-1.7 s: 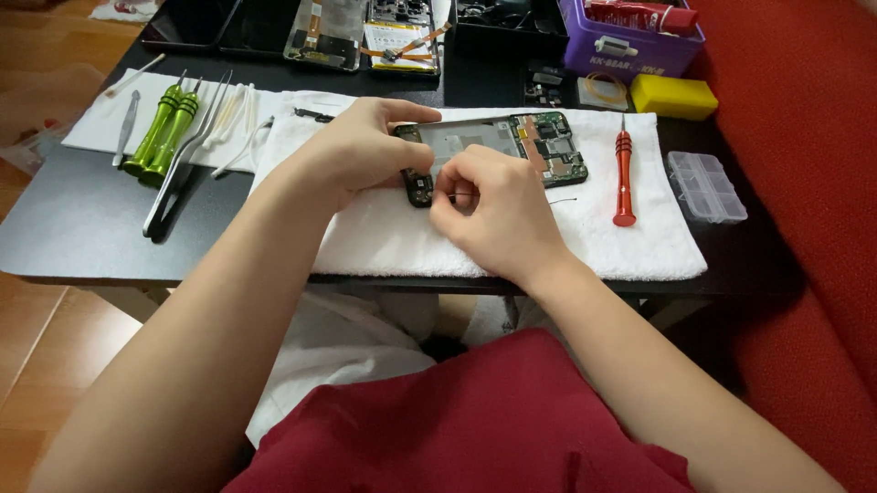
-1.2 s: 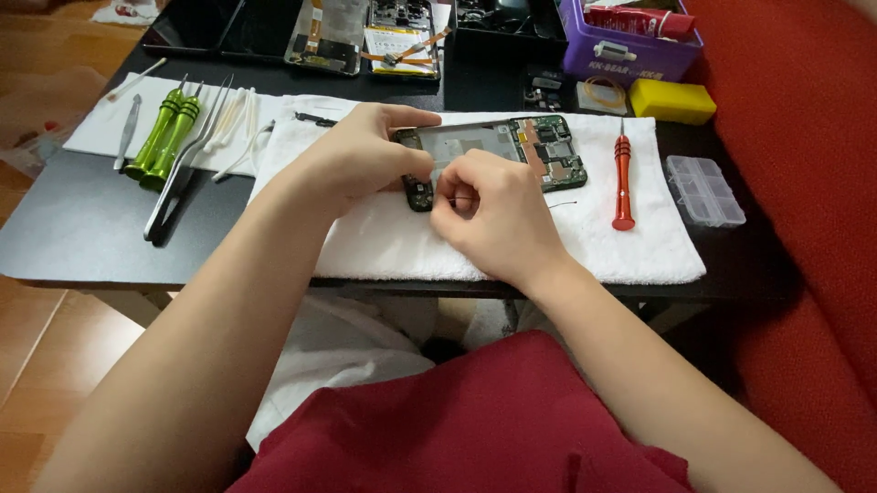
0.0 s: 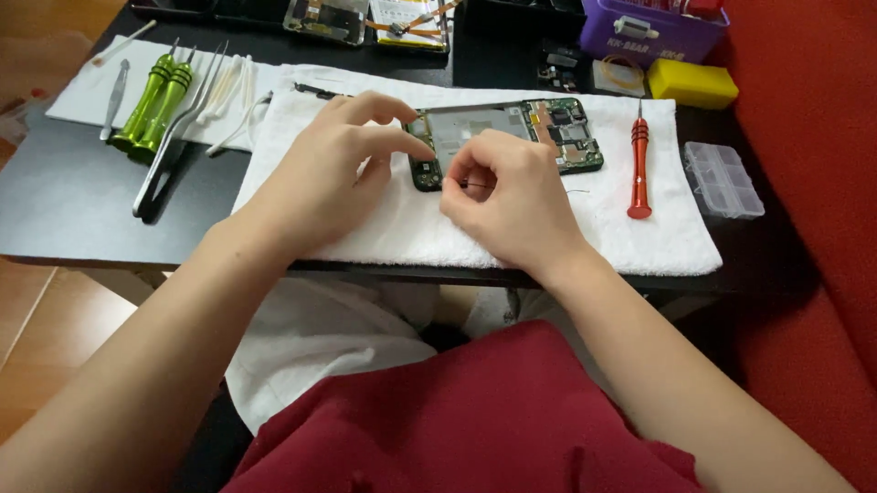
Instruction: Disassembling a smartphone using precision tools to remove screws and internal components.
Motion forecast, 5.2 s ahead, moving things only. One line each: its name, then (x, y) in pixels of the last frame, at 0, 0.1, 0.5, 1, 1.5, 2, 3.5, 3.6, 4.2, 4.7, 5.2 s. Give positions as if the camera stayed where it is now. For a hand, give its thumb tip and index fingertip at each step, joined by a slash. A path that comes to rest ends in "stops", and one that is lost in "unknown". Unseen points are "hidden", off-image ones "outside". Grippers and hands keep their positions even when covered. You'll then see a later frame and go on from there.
left hand: (371, 163)/(428, 161) (376, 158)/(428, 166) (367, 162)/(434, 174) (381, 173)/(439, 172) (378, 167)/(433, 177) (388, 164)/(438, 162) stops

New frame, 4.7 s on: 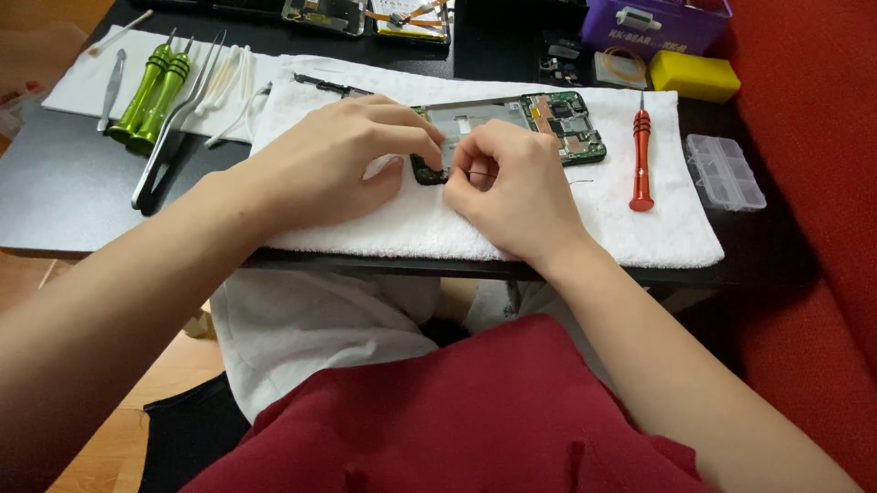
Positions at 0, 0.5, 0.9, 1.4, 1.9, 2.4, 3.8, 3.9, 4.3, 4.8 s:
left hand: (384, 162)/(434, 169) (388, 162)/(435, 169) (385, 162)/(433, 170) (391, 158)/(434, 171) (392, 158)/(434, 173) (390, 159)/(436, 172) (384, 161)/(437, 170) (367, 158)/(436, 161) (365, 160)/(432, 169) (372, 162)/(433, 172)

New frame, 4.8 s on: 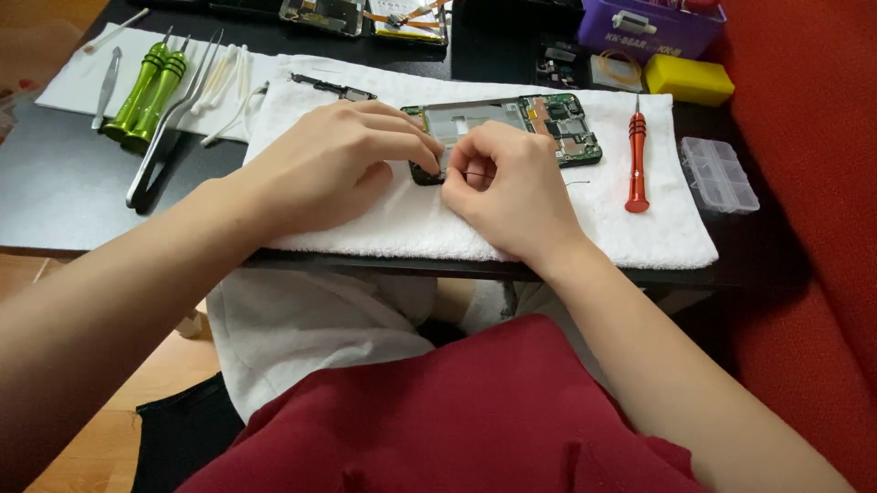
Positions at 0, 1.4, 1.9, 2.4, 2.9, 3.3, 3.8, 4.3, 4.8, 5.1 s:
left hand: (368, 162)/(429, 172) (367, 164)/(433, 170) (376, 161)/(432, 172) (376, 169)/(440, 172) (383, 173)/(436, 175) (377, 178)/(435, 179) (368, 173)/(432, 162) (375, 179)/(433, 177) stops

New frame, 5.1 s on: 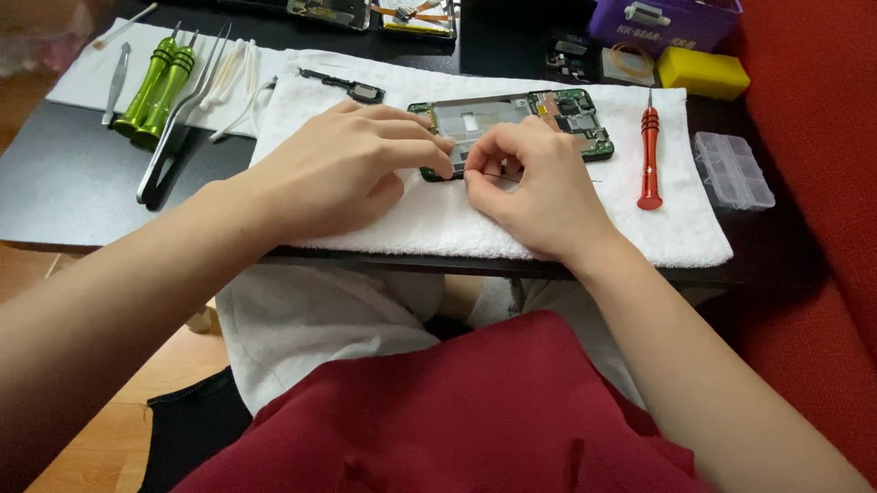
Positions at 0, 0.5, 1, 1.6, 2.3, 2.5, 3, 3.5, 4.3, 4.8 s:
left hand: (382, 175)/(443, 174) (385, 175)/(444, 176) (393, 180)/(454, 181) (394, 175)/(457, 181) (401, 181)/(469, 179) (402, 181)/(467, 180) (387, 175)/(446, 158) (406, 164)/(436, 150) stops
right hand: (473, 179)/(470, 181) (476, 178)/(473, 176) (479, 178)/(479, 177) (483, 176)/(483, 179) (487, 176)/(489, 182) (488, 172)/(495, 183) (497, 175)/(499, 181) stops

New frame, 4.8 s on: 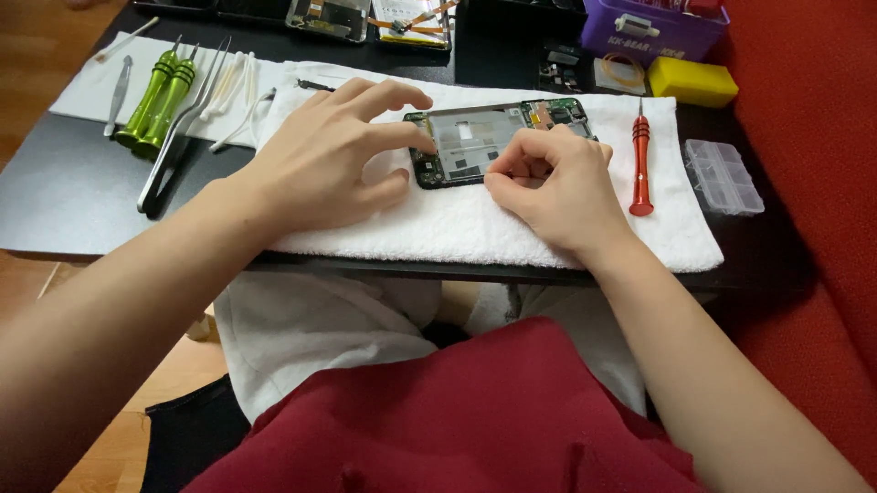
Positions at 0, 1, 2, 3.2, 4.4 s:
left hand: (400, 175)/(431, 157) (398, 190)/(435, 159) (401, 203)/(439, 169) (401, 208)/(442, 175) (400, 209)/(441, 181)

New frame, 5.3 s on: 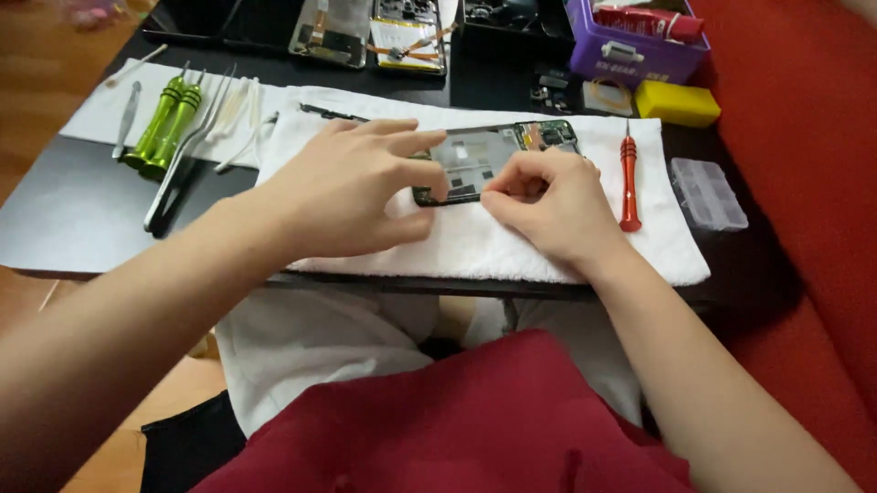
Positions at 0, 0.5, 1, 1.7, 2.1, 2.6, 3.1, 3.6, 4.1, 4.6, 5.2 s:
left hand: (426, 221)/(432, 205) (456, 193)/(469, 182) (459, 193)/(474, 183) (462, 204)/(468, 215) (489, 217)/(484, 215) (517, 222)/(512, 208) (502, 225)/(496, 211) (522, 218)/(510, 210) (525, 217)/(513, 212) (528, 221)/(517, 209) (538, 225)/(524, 205)
right hand: (487, 199)/(488, 202) (498, 199)/(498, 201) (518, 197)/(522, 187) (547, 193)/(550, 188) (545, 195)/(548, 189) (545, 194)/(547, 189) (543, 191)/(549, 189) (544, 194)/(549, 188) (545, 195)/(547, 190) (561, 183)/(559, 177) (573, 167)/(560, 155)

